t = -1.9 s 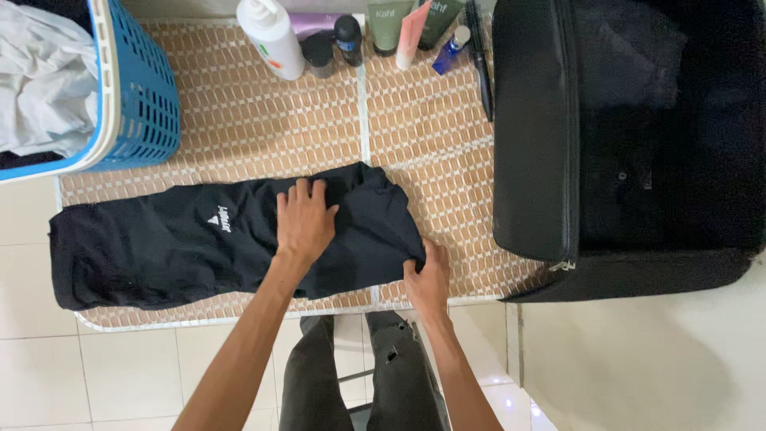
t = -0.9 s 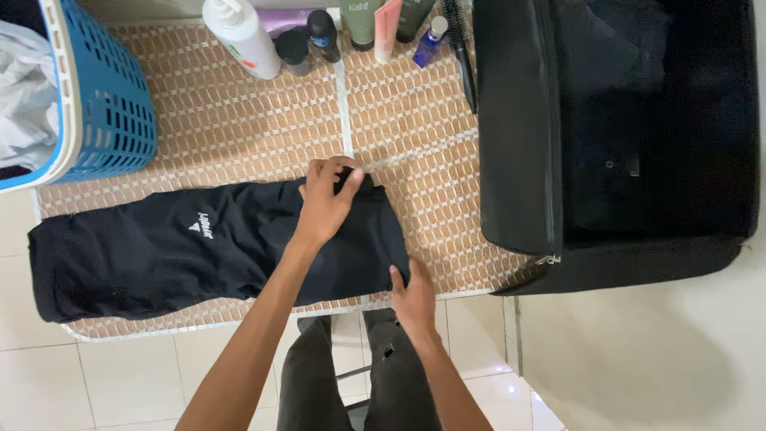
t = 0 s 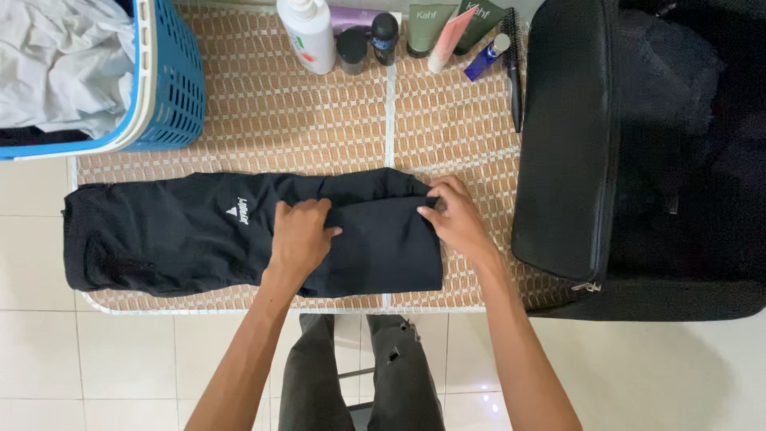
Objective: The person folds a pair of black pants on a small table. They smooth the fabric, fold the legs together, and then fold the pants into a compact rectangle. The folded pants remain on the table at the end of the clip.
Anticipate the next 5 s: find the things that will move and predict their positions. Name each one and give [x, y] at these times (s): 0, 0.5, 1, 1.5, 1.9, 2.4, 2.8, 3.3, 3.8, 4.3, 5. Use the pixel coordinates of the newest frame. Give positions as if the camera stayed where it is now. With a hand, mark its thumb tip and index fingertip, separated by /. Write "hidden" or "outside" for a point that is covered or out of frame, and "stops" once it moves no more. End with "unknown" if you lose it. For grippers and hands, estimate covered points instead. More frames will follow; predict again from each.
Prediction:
black pants: [251, 233] [250, 235] [240, 237] [247, 242] [231, 244] [232, 236] [234, 236] [233, 237] [311, 234] [363, 225] [284, 226]
left hand: [339, 231]/[327, 211] [335, 202]/[303, 187] [287, 222]/[275, 192] [320, 229]/[293, 206] [281, 240]/[268, 210] [317, 238]/[303, 202] [318, 238]/[306, 203] [314, 237]/[304, 203] [351, 246]/[353, 215] [385, 255]/[378, 217] [244, 235]/[255, 220]
right hand: [419, 212]/[426, 200] [419, 202]/[420, 187] [378, 222]/[392, 186] [377, 233]/[387, 200] [355, 244]/[360, 211] [366, 223]/[370, 194] [366, 225]/[372, 195] [393, 230]/[421, 211] [463, 235]/[474, 219] [504, 235]/[520, 203] [317, 243]/[328, 211]

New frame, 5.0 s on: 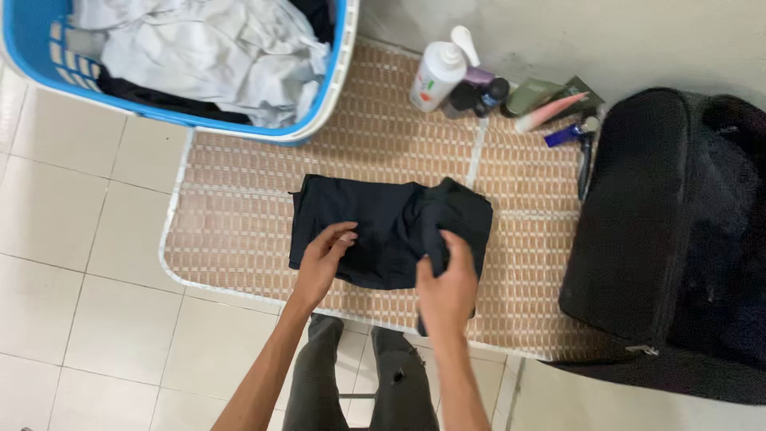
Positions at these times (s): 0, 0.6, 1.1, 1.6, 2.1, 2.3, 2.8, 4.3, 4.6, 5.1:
black pants: [393, 236] [349, 227] [324, 223] [325, 224] [338, 224] [342, 226] [348, 228] [340, 232] [342, 232] [342, 241]
left hand: [348, 236]/[356, 225] [275, 235]/[280, 209] [237, 214]/[248, 207] [318, 223]/[320, 194] [315, 244]/[310, 203] [317, 247]/[308, 206] [331, 277]/[344, 269] [293, 228]/[262, 214] [297, 226]/[287, 229] [311, 244]/[302, 237]
right hand: [427, 256]/[445, 231] [303, 226]/[318, 204] [261, 215]/[278, 191] [360, 226]/[366, 203] [371, 227]/[377, 202] [383, 231]/[390, 205] [411, 258]/[412, 241] [375, 239]/[392, 214] [348, 260]/[356, 232] [350, 262]/[347, 239]

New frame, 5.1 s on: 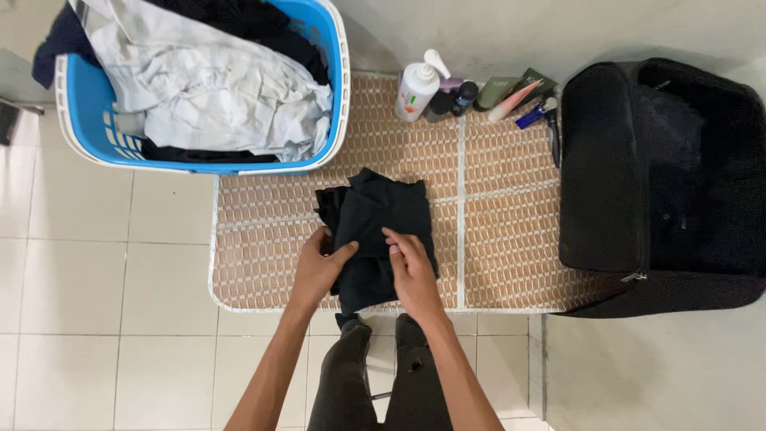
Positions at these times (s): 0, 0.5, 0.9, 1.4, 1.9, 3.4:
black pants: [381, 236] [478, 235] [495, 226] [482, 229] [467, 229] [464, 224]
left hand: [356, 243]/[345, 240] [475, 274]/[490, 246] [475, 254]/[479, 233] [444, 227]/[428, 225] [423, 242]/[397, 231] [416, 253]/[404, 253]
right hand: [392, 251]/[385, 234] [507, 241]/[515, 227] [545, 234]/[557, 222] [528, 228]/[542, 219] [509, 229]/[544, 215] [412, 172]/[418, 175]

